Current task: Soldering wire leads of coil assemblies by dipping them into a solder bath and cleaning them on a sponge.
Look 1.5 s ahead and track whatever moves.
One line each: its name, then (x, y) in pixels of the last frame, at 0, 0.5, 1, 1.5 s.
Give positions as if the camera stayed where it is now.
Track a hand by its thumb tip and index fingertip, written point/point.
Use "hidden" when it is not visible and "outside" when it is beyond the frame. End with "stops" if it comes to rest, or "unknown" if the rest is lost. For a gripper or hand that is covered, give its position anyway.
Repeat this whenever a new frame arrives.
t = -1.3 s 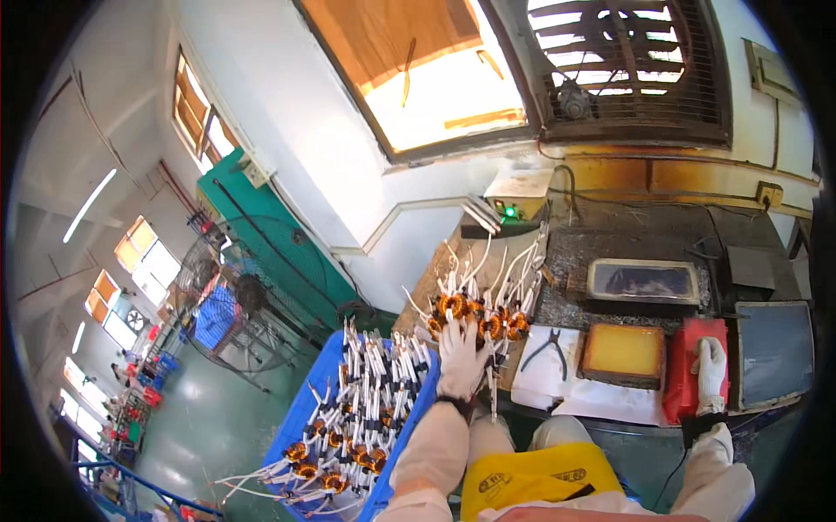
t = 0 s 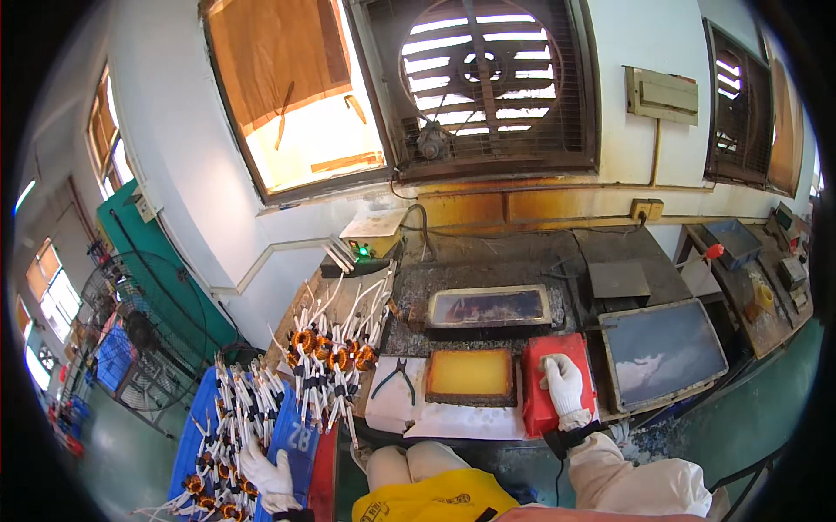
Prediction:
left hand: (279, 454)/(255, 443) (289, 452)/(286, 449) stops

